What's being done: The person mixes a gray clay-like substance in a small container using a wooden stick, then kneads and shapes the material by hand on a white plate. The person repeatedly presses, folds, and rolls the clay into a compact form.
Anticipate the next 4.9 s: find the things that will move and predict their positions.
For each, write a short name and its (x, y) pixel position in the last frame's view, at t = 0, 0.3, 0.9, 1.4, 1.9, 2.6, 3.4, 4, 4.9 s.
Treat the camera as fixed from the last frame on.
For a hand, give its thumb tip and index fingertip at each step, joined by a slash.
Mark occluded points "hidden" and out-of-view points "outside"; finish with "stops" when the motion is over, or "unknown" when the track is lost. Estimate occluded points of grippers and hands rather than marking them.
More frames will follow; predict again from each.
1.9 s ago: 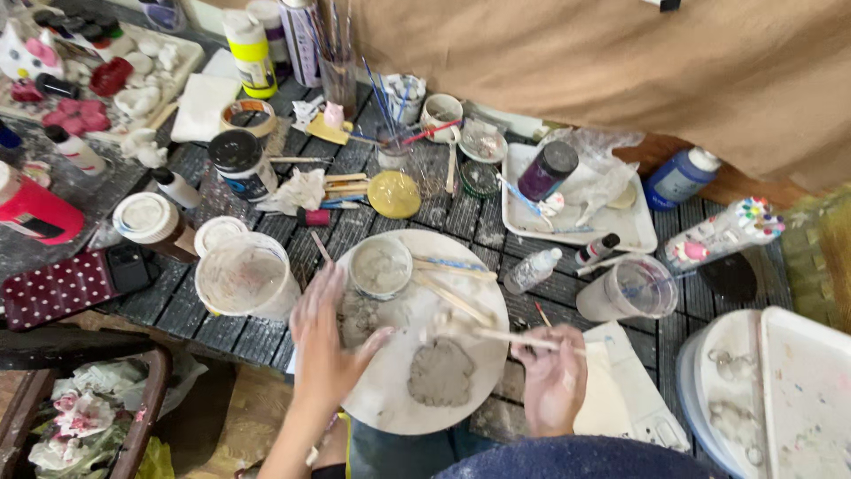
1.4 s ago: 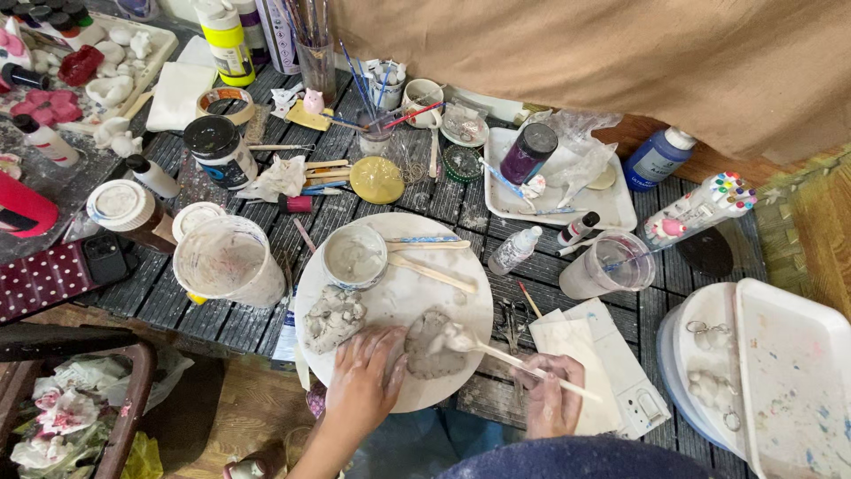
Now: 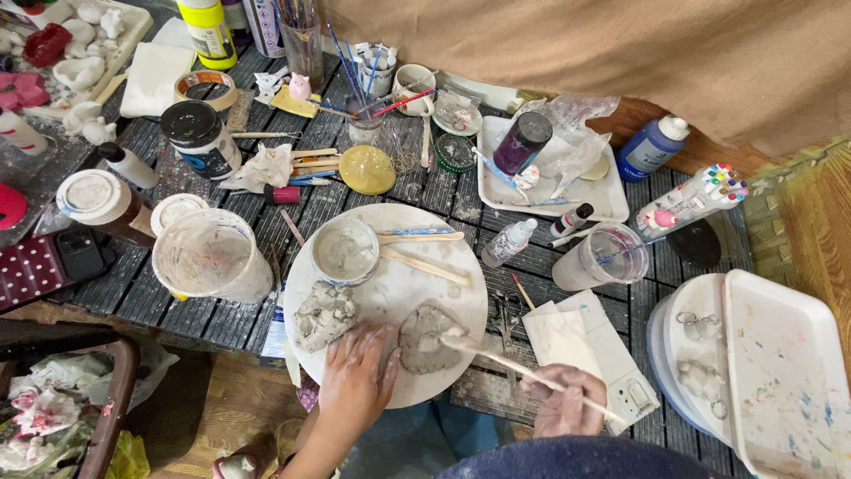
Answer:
long white plastic spoon: (529, 375) (498, 340) (499, 343) (516, 357) (517, 363) (509, 358) (510, 366) (451, 267) (380, 232)
left hand: (395, 360)/(387, 327) (395, 360)/(386, 327) (393, 360)/(386, 328) (392, 361)/(385, 327) (392, 360)/(385, 328) (392, 359)/(384, 328) (393, 359)/(387, 326) (377, 367)/(376, 348) (356, 342)/(318, 295)
right hand: (571, 384)/(564, 373) (544, 338)/(535, 329) (534, 350)/(529, 340) (563, 379)/(554, 365) (564, 381)/(550, 369) (560, 374)/(545, 361) (559, 379)/(546, 372) (492, 275)/(483, 259) (356, 328)/(349, 290)

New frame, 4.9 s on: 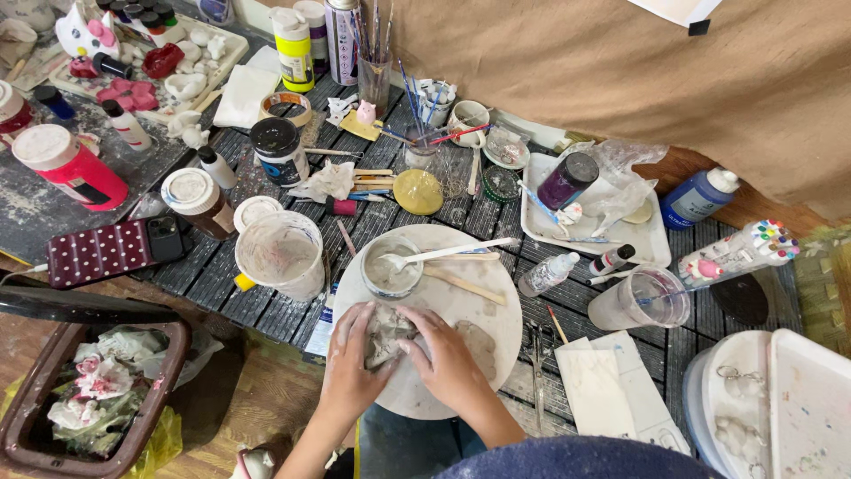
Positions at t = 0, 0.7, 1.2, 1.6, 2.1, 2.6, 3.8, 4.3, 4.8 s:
large rough gray clay lump: (387, 334) (383, 345) (384, 347) (384, 354) (378, 355) (408, 359) (408, 349) stops
small gray clay piece: hidden hidden hidden hidden hidden hidden (509, 386) (487, 363) (471, 372)
left hand: (398, 356)/(372, 306) (397, 361)/(374, 322) (397, 362)/(377, 338) (391, 375)/(365, 336) (376, 370)/(360, 332) (391, 357)/(390, 335) (502, 409)/(501, 363) (478, 384)/(472, 353) (459, 384)/(457, 361)
right hand: (402, 342)/(401, 305) (400, 344)/(395, 318) (415, 343)/(413, 329) (381, 358)/(401, 320) (374, 341)/(380, 341) (468, 322)/(442, 335) (550, 365)/(535, 323) (481, 377)/(494, 342) (473, 379)/(472, 356)

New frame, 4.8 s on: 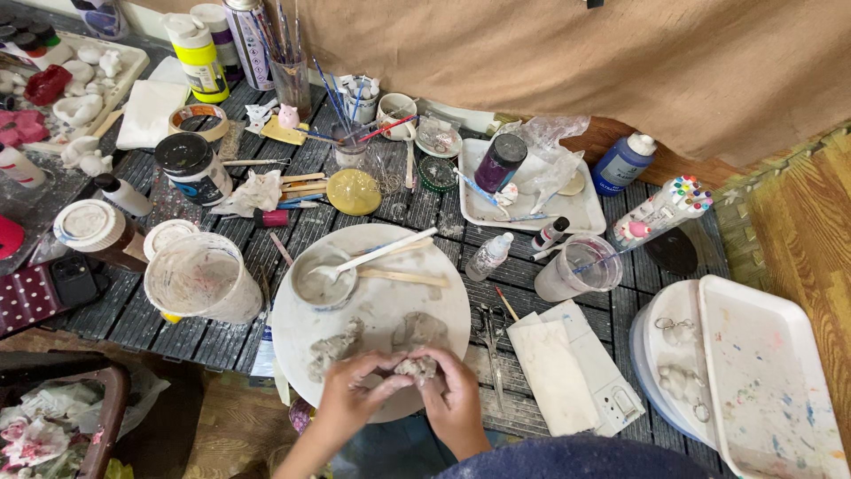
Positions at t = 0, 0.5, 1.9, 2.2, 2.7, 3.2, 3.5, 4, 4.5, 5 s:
small gray clay piece: (416, 367) (405, 370) (420, 370) (411, 376) (417, 367) (426, 375) (417, 384) (420, 379) (425, 374) (428, 371)
left hand: (407, 382)/(402, 359) (398, 387)/(390, 361) (418, 392)/(407, 359) (406, 377)/(403, 363) (417, 384)/(411, 354) (414, 376)/(411, 366) (410, 386)/(404, 377) (395, 384)/(393, 375) (414, 391)/(405, 371) (415, 387)/(408, 366)
right hand: (419, 374)/(415, 351) (409, 372)/(405, 360) (425, 371)/(425, 366) (428, 376)/(431, 353) (430, 372)/(429, 350) (436, 377)/(438, 366) (422, 387)/(425, 388) (430, 389)/(425, 371) (434, 380)/(434, 363) (429, 383)/(432, 367)

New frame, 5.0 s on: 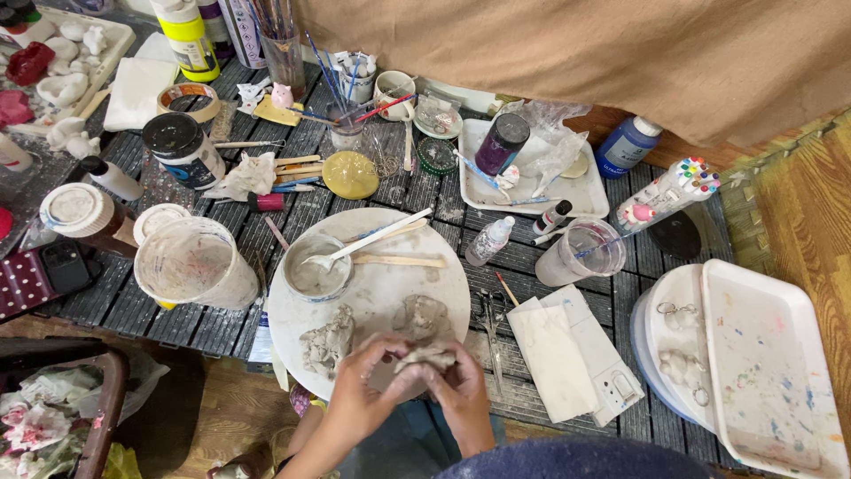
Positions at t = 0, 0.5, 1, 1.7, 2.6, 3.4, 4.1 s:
flat gray clay slab: (423, 319) (423, 319) (423, 319) (423, 319) (397, 341) (391, 341) (383, 351)
small gray clay piece: (425, 357) (424, 374) (418, 379) (466, 358) (407, 329) (404, 328) (399, 336)
left hand: (412, 373)/(405, 351) (411, 386)/(411, 363) (407, 381)/(405, 366) (367, 351)/(365, 333) (378, 352)/(392, 323) (383, 350)/(387, 329) (369, 366)/(384, 333)
right hand: (426, 368)/(430, 352) (423, 378)/(424, 359) (427, 375)/(420, 369) (462, 353)/(457, 339) (428, 337)/(422, 327) (429, 348)/(413, 331) (432, 352)/(422, 338)

